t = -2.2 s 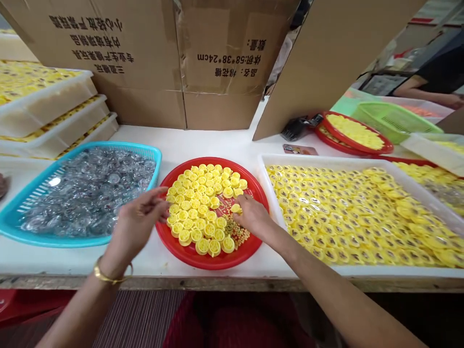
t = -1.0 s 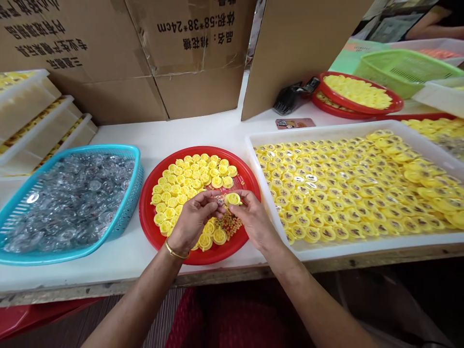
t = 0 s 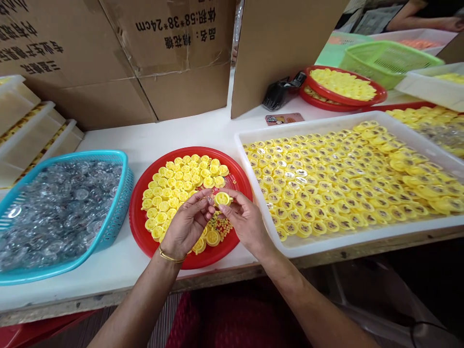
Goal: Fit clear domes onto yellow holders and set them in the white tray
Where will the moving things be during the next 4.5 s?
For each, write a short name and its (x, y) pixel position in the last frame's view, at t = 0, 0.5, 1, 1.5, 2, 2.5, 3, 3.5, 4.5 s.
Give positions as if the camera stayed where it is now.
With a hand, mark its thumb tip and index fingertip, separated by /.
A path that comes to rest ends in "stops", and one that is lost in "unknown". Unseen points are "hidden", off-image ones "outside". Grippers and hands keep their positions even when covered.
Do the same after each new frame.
yellow plastic holder: (223, 198) (228, 191) (225, 195) (226, 196) (229, 198) (250, 145) hidden hidden hidden
yellow plastic holder: (219, 182) (219, 182) (219, 182) (219, 182) (219, 182) (219, 182) (219, 182) (221, 186) (221, 194)
clear plastic dome: (211, 200) (219, 190) (224, 194) (226, 195) (229, 196) (250, 144) hidden hidden hidden
left hand: (209, 199)/(211, 190) (217, 191)/(216, 183) (228, 194)/(227, 188) (228, 197)/(228, 190) (231, 198)/(227, 199) (205, 198)/(209, 199) (159, 196)/(163, 194) (106, 214)/(111, 214) (154, 200)/(157, 197)
right hand: (220, 204)/(219, 190) (226, 197)/(226, 182) (226, 202)/(224, 187) (226, 199)/(223, 188) (228, 201)/(225, 191) (251, 139)/(253, 140) (235, 154)/(235, 148) (221, 190)/(220, 183) (216, 199)/(219, 192)

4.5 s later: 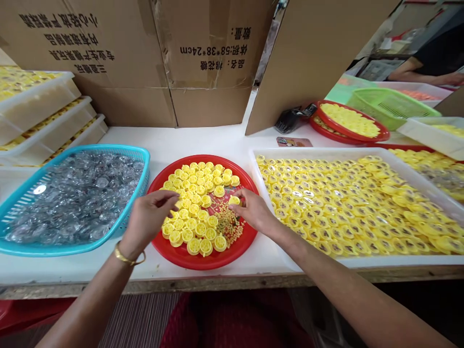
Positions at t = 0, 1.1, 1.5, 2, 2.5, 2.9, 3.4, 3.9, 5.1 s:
clear plastic dome: (176, 198) (226, 199) (227, 198) (231, 197) (232, 202) (232, 201) (230, 198) (232, 199) hidden
left hand: (178, 196)/(179, 194) (226, 205)/(225, 197) (227, 202)/(222, 192) (229, 204)/(232, 195) (230, 205)/(229, 198) (232, 204)/(228, 198) (232, 205)/(231, 200) (233, 206)/(230, 199) (147, 184)/(148, 182)
right hand: (229, 205)/(232, 199) (233, 203)/(233, 196) (232, 203)/(233, 195) (231, 203)/(232, 191) (228, 207)/(236, 199) (227, 204)/(236, 198) (234, 199)/(237, 196) (235, 196)/(237, 196) (258, 161)/(257, 159)

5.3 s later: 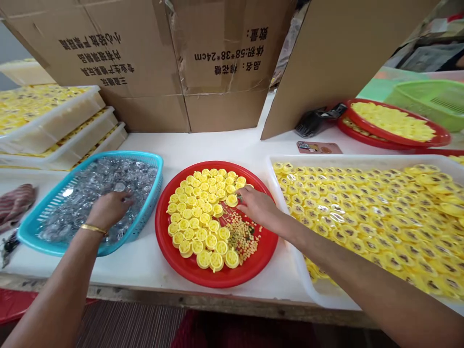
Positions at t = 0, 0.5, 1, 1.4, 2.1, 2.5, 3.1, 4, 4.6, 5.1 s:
yellow plastic holder: (232, 200) (230, 207) (233, 219) (235, 221) (238, 223) (244, 230) (250, 222) (249, 215) (245, 213) (244, 213)
clear plastic dome: hidden (130, 198) (200, 207) (229, 216) (233, 215) (243, 225) (242, 214) stops
left hand: (133, 199)/(133, 198) (132, 198)/(132, 200) (201, 209)/(205, 209) (229, 223)/(237, 212) (235, 218)/(235, 223) (241, 226)/(252, 221) (247, 224)/(246, 207) (242, 218)/(247, 205) (238, 212)/(235, 209) (238, 211)/(237, 208)
right hand: (239, 204)/(235, 196) (237, 208)/(233, 205) (238, 220)/(241, 223) (239, 222)/(244, 224) (242, 225)/(247, 225) (246, 225)/(251, 222) (251, 217)/(254, 216) (254, 214)/(256, 211) (249, 213)/(253, 212) (250, 213)/(250, 210)

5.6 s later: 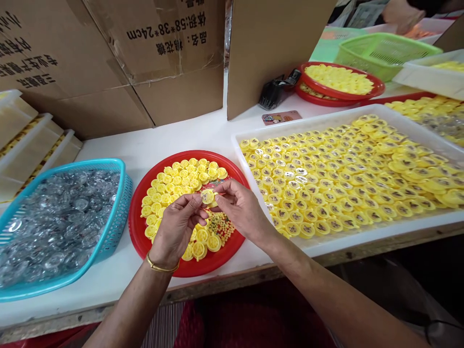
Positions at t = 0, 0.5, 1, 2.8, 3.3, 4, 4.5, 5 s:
yellow plastic holder: (222, 173) (222, 173) (222, 173) (222, 173) (220, 174) (221, 193) (213, 212) (200, 215)
clear plastic dome: hidden hidden hidden hidden hidden hidden (101, 223) (87, 224)
left hand: (205, 197)/(202, 199) (209, 195)/(204, 198) (210, 195)/(205, 198) (182, 208)/(186, 204) (98, 222)/(104, 219) (97, 227)/(101, 226) (100, 228)/(104, 224) (116, 215)/(124, 208)
right hand: (214, 196)/(214, 193) (216, 195)/(215, 192) (210, 198)/(213, 192) (262, 130)/(263, 127) (223, 176)/(222, 172) (220, 194)/(220, 190) (209, 215)/(211, 206) (195, 221)/(197, 211)

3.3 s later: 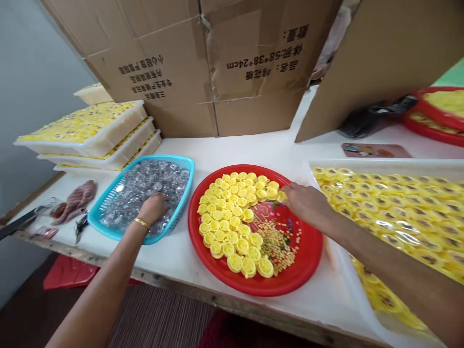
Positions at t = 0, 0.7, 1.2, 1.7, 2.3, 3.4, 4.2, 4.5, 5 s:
yellow plastic holder: (281, 196) (281, 217) (273, 234) (261, 232) (273, 237) (281, 234) (283, 239) (285, 239) (285, 231)
clear plastic dome: hidden hidden (168, 205) (173, 205) (260, 226) (268, 221) (283, 230) (281, 232) (279, 228)
left hand: (166, 204)/(168, 203) (165, 208)/(166, 208) (167, 209)/(169, 207) (193, 205)/(196, 201) (262, 230)/(262, 218) (268, 221)/(271, 213) (286, 232)/(299, 227) (284, 233)/(291, 223) (282, 225)/(286, 220)
right hand: (286, 199)/(284, 195) (281, 218)/(280, 212) (270, 235)/(271, 227) (257, 236)/(257, 226) (268, 242)/(264, 226) (276, 242)/(272, 217) (278, 243)/(267, 226) (283, 235)/(269, 227) (281, 230)/(276, 216)

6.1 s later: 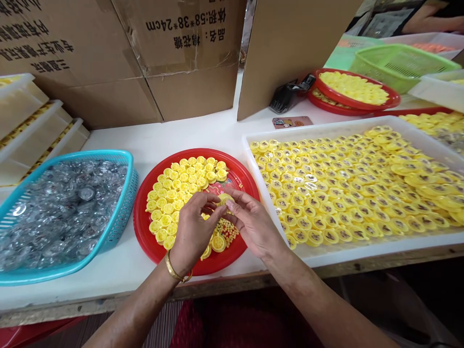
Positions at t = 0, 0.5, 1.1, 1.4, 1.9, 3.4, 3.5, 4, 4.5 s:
left hand: (227, 207)/(223, 203) (225, 211)/(224, 193) (226, 211)/(228, 196) (224, 210)/(228, 196) (226, 209)/(230, 195) (227, 207)/(227, 196) (227, 206)/(227, 196) (227, 202)/(224, 193) (225, 204)/(223, 193)
right hand: (225, 201)/(226, 190) (223, 200)/(226, 195) (228, 195)/(229, 200) (225, 199)/(225, 197) (225, 198)/(226, 196) (225, 193)/(227, 196) (225, 192)/(227, 196) (226, 187)/(223, 190) (222, 189)/(220, 192)

